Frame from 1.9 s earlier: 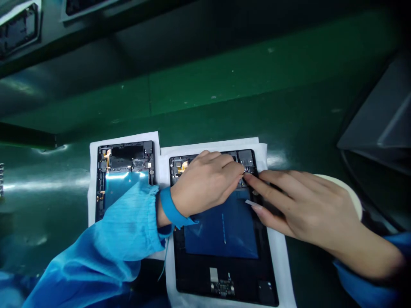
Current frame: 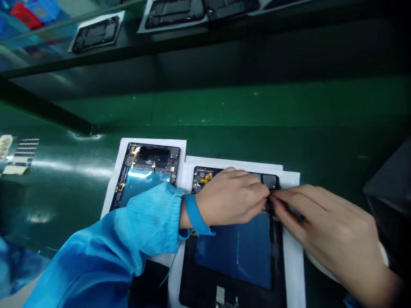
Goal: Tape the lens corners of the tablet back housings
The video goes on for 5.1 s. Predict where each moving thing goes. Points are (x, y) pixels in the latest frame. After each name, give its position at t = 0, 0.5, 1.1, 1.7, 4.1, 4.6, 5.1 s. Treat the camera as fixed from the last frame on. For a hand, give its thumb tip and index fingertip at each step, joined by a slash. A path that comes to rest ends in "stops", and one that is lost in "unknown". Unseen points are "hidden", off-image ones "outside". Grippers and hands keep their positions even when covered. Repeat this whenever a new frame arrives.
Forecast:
small piece of white tape: hidden hidden (270, 193) (271, 193) (269, 178) stops
small piece of white tape: hidden hidden hidden hidden hidden (227, 203) (205, 172)
right hand: (276, 200)/(273, 199) (276, 208)/(271, 203) (287, 222)/(285, 200) (292, 226)/(286, 205) unknown

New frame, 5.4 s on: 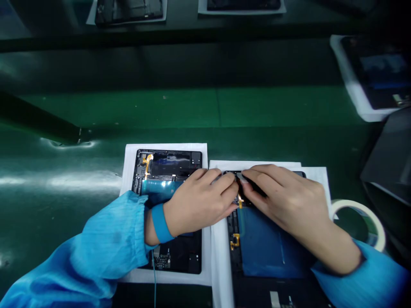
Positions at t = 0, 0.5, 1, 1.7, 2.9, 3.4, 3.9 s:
black tablet back housing on white sheet: (276, 241) (276, 241) (276, 241) (276, 241) (373, 307) hidden hidden
black tablet back housing on white sheet: (382, 70) (382, 70) (382, 70) (382, 70) (382, 70) (382, 70) (298, 69)
left hand: (236, 205)/(232, 187) (234, 203)/(227, 189) (233, 307)/(233, 239) (235, 286)/(240, 236) (216, 246)/(233, 221) unknown
right hand: (246, 180)/(243, 175) (244, 186)/(238, 185) (309, 247)/(333, 211) (332, 250)/(331, 221) unknown

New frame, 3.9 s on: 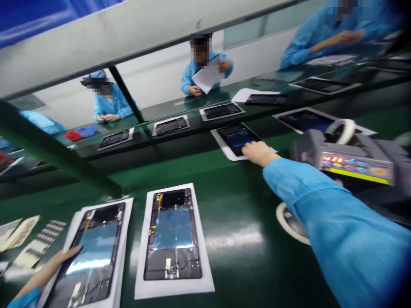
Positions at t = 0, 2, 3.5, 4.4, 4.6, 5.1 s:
black tablet back housing on white sheet: (239, 139) (253, 229) stops
small piece of white tape: hidden hidden (403, 187) outside outside (330, 177)
right hand: (235, 157)/(236, 149) (321, 249)/(314, 248) (216, 196)/(219, 198) outside (396, 204)/(399, 195) (335, 190)/(333, 189)

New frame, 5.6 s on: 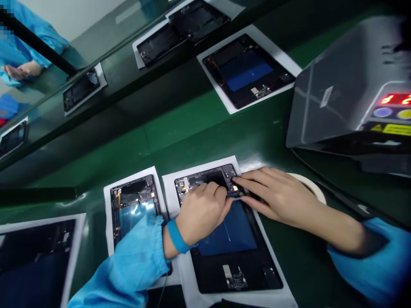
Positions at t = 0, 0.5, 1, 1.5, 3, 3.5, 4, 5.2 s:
small piece of white tape: (236, 198) (240, 198) (239, 198) (239, 202) (237, 198) (238, 204) (235, 205) (234, 181)
left hand: (231, 198)/(222, 197) (228, 189)/(228, 192) (231, 187)/(229, 188) (230, 188)/(229, 187) (236, 186)/(234, 188) (231, 191)/(231, 188) (232, 198)/(231, 188) (230, 197)/(229, 195)
right hand: (241, 194)/(235, 181) (243, 196)/(237, 180) (242, 195)/(235, 180) (241, 197)/(235, 183) (239, 195)/(236, 182) (241, 199)/(236, 183) (239, 199)/(234, 180) (244, 183)/(238, 175)

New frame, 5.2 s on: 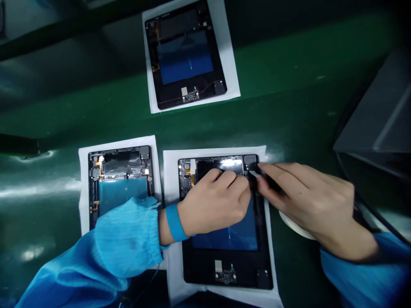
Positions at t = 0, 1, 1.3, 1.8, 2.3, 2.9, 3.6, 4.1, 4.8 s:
black tablet back housing on white sheet: (184, 56) (184, 56) (154, 64) (143, 64) (216, 185) (217, 233) (216, 226) stops
left hand: (244, 191)/(239, 187) (245, 199)/(240, 189) (170, 134)/(168, 122) (153, 119)/(147, 109) (210, 305)/(200, 271) (220, 293)/(224, 295) (228, 286)/(226, 294) (230, 286)/(227, 296) (229, 284)/(227, 292)
right hand: (262, 177)/(259, 167) (255, 195)/(248, 175) (255, 200)/(249, 182) (256, 197)/(250, 186) (255, 200)/(251, 189) outside outside (410, 194)/outside outside

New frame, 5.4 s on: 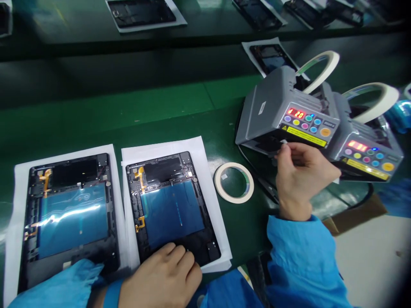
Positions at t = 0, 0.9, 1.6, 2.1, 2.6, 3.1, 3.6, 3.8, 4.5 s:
small piece of white tape: (283, 143) (186, 253) (178, 262) (183, 273) (192, 224) (189, 201) (190, 177) (191, 176) hidden
left hand: (191, 274)/(191, 276) (192, 240)/(191, 246) (180, 251)/(179, 261) (201, 255)/(188, 268) (209, 221)/(191, 233) (192, 198)/(192, 212) (189, 180)/(178, 183) (187, 178)/(180, 183) (189, 177)/(186, 184)
right hand: (282, 147)/(281, 147) (195, 245)/(198, 255) (183, 264)/(185, 262) (204, 255)/(185, 261) (209, 233)/(193, 231) (210, 220)/(190, 212) (199, 179)/(193, 174) (200, 180)/(194, 174) (198, 180)/(193, 170)

